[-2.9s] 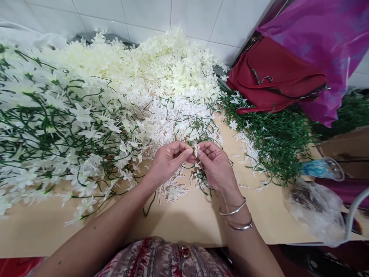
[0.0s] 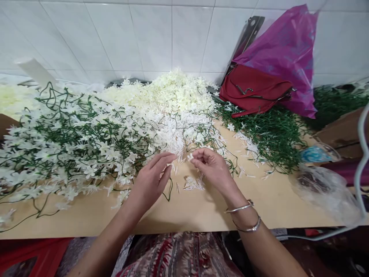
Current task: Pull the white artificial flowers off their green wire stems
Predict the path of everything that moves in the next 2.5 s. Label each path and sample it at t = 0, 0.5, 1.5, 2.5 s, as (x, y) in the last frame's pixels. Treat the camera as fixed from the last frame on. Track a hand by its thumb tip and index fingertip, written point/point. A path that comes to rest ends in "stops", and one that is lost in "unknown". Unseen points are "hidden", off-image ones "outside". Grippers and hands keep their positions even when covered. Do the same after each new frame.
small white flower piece: (190, 157) (192, 151) (201, 188) (199, 145)
left hand: (170, 166)/(179, 159) (188, 154)/(187, 154) (204, 186)/(206, 192) (202, 143)/(195, 148)
right hand: (191, 159)/(193, 158) (196, 169)/(197, 168) (212, 198)/(207, 177) (210, 145)/(209, 146)

